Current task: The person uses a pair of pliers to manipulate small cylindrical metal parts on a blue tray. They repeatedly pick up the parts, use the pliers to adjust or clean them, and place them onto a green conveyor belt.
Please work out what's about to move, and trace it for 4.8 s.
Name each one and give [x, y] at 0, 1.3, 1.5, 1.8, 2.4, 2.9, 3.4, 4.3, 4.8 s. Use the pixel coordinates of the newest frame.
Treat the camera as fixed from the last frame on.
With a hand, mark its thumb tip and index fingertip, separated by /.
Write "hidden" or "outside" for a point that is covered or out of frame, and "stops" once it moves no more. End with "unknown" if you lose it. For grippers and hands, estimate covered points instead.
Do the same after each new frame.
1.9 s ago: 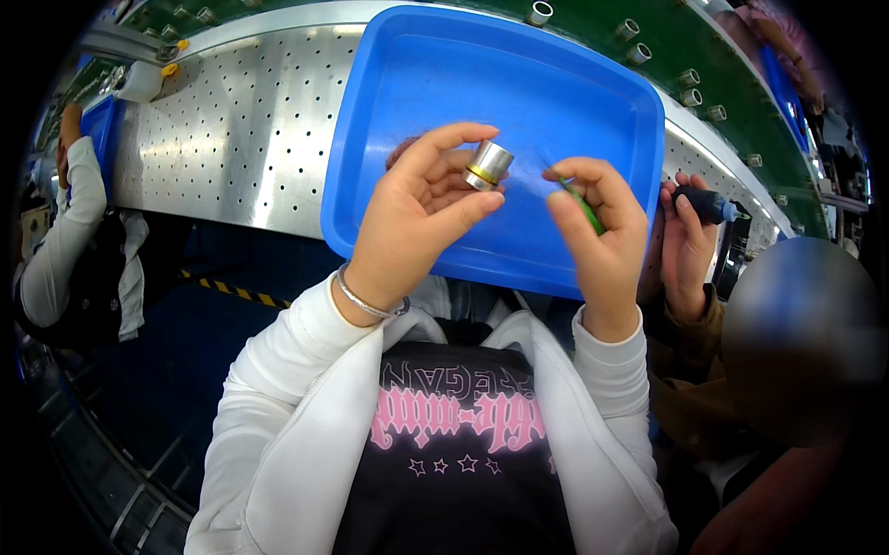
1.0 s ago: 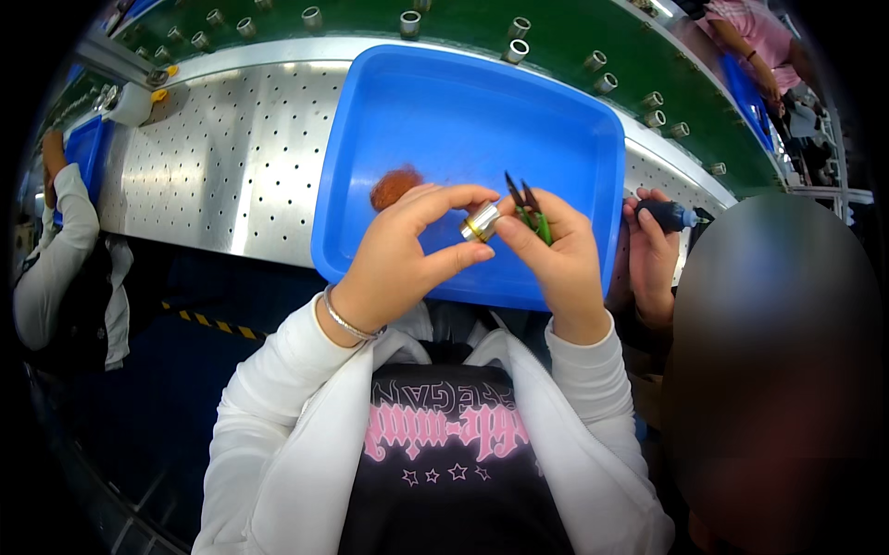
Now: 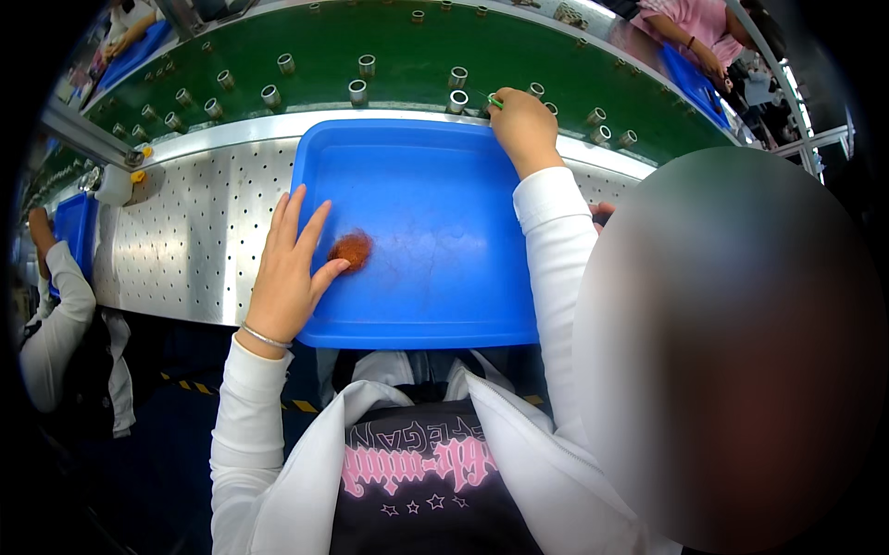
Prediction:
green-handled snips: [493, 101] [481, 211] [479, 214] [480, 215] [479, 217] [499, 222] [510, 218] [631, 144] [625, 123]
left hand: [334, 262]/[327, 206] [293, 219]/[298, 201] [279, 215]/[282, 202] [289, 214]/[289, 193] [284, 215]/[286, 194] [312, 189]/[314, 160] [459, 140]/[468, 122] [417, 216]/[443, 190] [416, 218]/[445, 188]
right hand: [492, 104]/[498, 101] [477, 217]/[477, 211] [476, 220]/[476, 211] [474, 221]/[473, 212] [471, 222]/[471, 213] [484, 230]/[487, 221] [505, 219]/[503, 210] [617, 135]/[616, 134] [604, 124]/[607, 132]

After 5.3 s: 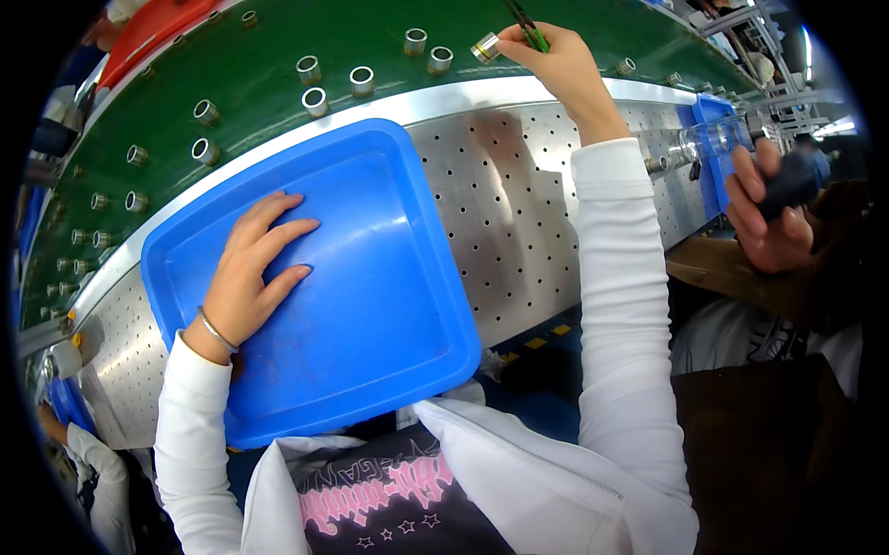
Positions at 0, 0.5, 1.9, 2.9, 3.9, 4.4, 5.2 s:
green-handled snips: [529, 28] [544, 44] [636, 60] [680, 110] [468, 53] [465, 47] [466, 135]
metal cylinder with yellow band: [486, 49] [489, 62] [578, 49] [618, 115] hidden hidden [512, 55]
metal cylinder with yellow band: [439, 60] [439, 60] [439, 60] [439, 60] [448, 60] [446, 54] [386, 168]
left hand: [301, 272]/[311, 227] [298, 274]/[307, 230] [289, 283]/[292, 235] [283, 284]/[283, 235] [291, 293]/[285, 240] [280, 293]/[278, 243] [347, 207]/[376, 147]
right hand: [497, 46]/[503, 45] [511, 65]/[504, 59] [596, 61]/[584, 51] [633, 124]/[619, 96] [452, 60]/[461, 61] [446, 54]/[454, 54] [408, 180]/[386, 168]

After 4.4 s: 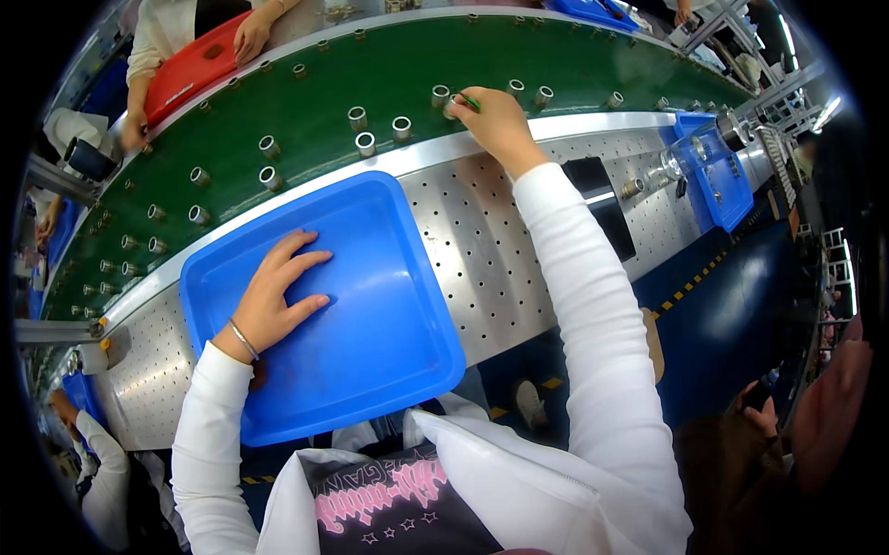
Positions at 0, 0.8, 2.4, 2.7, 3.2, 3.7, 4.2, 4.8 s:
green-handled snips: [467, 101] [459, 156] [428, 113] [419, 168] [401, 181] [459, 110] [380, 112] [388, 84]
metal cylinder with yellow band: [453, 108] [408, 189] [380, 153] [364, 208] [346, 219] [446, 116] hidden hidden
metal cylinder with yellow band: [365, 144] [365, 144] [365, 144] [365, 144] [365, 144] [365, 144] [357, 140] [340, 140]
left hand: [322, 296]/[323, 255] [386, 203]/[403, 172] [336, 231]/[346, 208] [340, 212]/[370, 205] [373, 249]/[339, 188] [340, 267]/[339, 234] [329, 270]/[331, 242] [326, 274]/[329, 247]
right hand: [452, 108]/[459, 108] [424, 185]/[410, 182] [392, 143]/[394, 142] [378, 204]/[372, 196] [366, 215]/[363, 208] [448, 116]/[453, 111] [364, 128]/[384, 126] [353, 118]/[375, 121]

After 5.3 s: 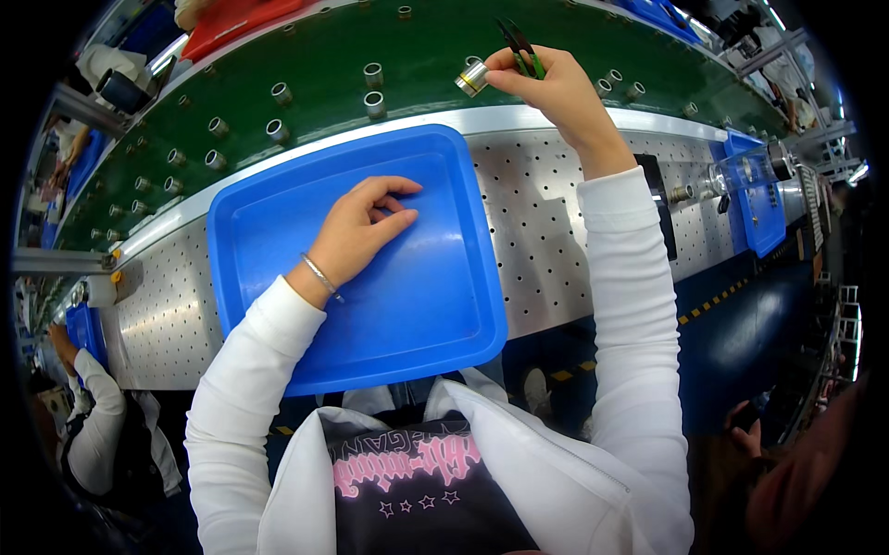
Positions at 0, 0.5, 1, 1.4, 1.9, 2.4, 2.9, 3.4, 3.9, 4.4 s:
green-handled snips: [522, 53] [527, 59] [466, 79] [400, 78] [396, 87] [405, 112] [476, 88] [472, 75] [542, 83] [522, 101]
metal cylinder with yellow band: [472, 79] [473, 79] [494, 81] [505, 82] stops
metal cylinder with yellow band: [374, 104] [374, 104] [374, 104] [366, 105] [312, 154] [317, 166] [424, 105] [437, 85] [480, 120] [465, 169]
left hand: [410, 216]/[416, 189] [409, 218]/[415, 194] [409, 218]/[415, 192] [396, 206]/[402, 182] [325, 160]/[373, 164] [364, 183]/[346, 159] [323, 228]/[324, 204] [238, 251]/[243, 236] [293, 266]/[301, 242] [411, 215]/[407, 165]
right hand: [490, 78]/[489, 73] [492, 82]/[489, 75] [451, 88]/[448, 75] [379, 101]/[388, 97] [354, 130]/[362, 129] [363, 151]/[368, 147] [442, 105]/[448, 103] [447, 84]/[447, 80] [502, 109]/[491, 103] [487, 139]/[479, 138]

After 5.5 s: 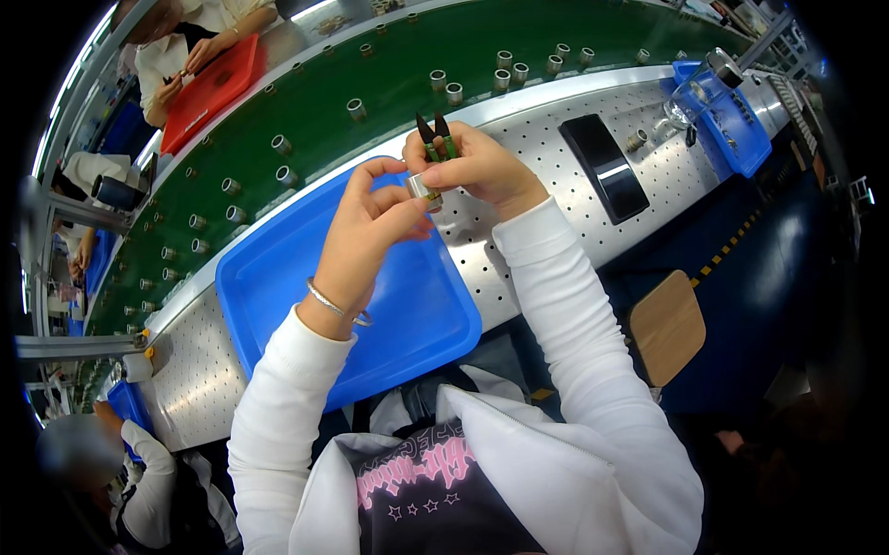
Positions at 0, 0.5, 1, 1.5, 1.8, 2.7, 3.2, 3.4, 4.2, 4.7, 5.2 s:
green-handled snips: [438, 142] [441, 129] [488, 98] [471, 104] [496, 62] [455, 132] stops
metal cylinder with yellow band: [425, 191] [433, 178] [467, 139] [446, 130] [453, 60] [417, 144] [416, 145] [417, 146] [418, 152] stops
left hand: [423, 200]/[411, 168] [423, 183]/[411, 155] [468, 145]/[448, 119] [405, 184]/[392, 150] [323, 283]/[325, 262] [227, 322]/[235, 316] [225, 316]/[228, 306] [224, 310]/[225, 296] [233, 314]/[224, 291] stops
right hand: [431, 183]/[423, 174] [427, 172]/[418, 161] [474, 128]/[463, 125] [446, 118]/[448, 121] [468, 54]/[470, 61] [428, 138]/[432, 150] [427, 139]/[427, 149] [431, 137]/[431, 147] [430, 140]/[436, 157] stops

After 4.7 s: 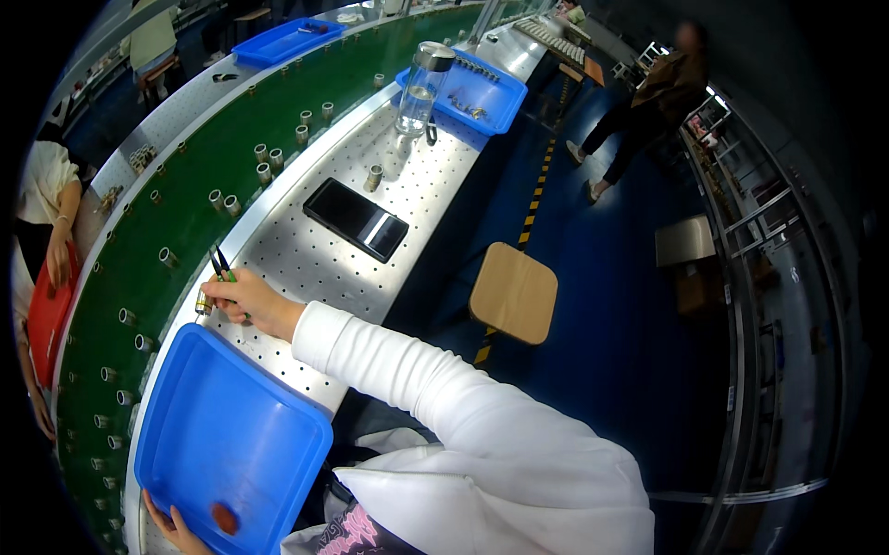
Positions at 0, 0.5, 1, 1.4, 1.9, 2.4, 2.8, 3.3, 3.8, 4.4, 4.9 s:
green-handled snips: [224, 269] [225, 270] [224, 268] [198, 243] [312, 91] [298, 105] [278, 121] [227, 204] [227, 187] [211, 182] [182, 225]
metal cylinder with yellow band: [204, 301] [206, 303] [202, 300] [200, 253] [203, 239] [203, 239] [203, 239] [203, 239] [203, 239] [203, 239] hidden
metal cylinder with yellow band: [261, 153] [261, 153] [261, 153] [261, 153] [261, 153] [261, 153] [260, 145] [210, 225] [229, 286] stops
left hand: [170, 502]/[148, 490] [171, 506]/[149, 486] [173, 510]/[155, 493] [174, 510]/[157, 493] [178, 517]/[162, 501] stops
right hand: [206, 286]/[214, 294] [208, 283]/[217, 292] [206, 286]/[211, 292] [193, 248]/[200, 241] [307, 100]/[312, 99] [298, 110]/[303, 107] [280, 132]/[286, 130] [232, 212]/[227, 209] [229, 200]/[229, 193] [217, 191]/[218, 186] [177, 237]/[195, 218]

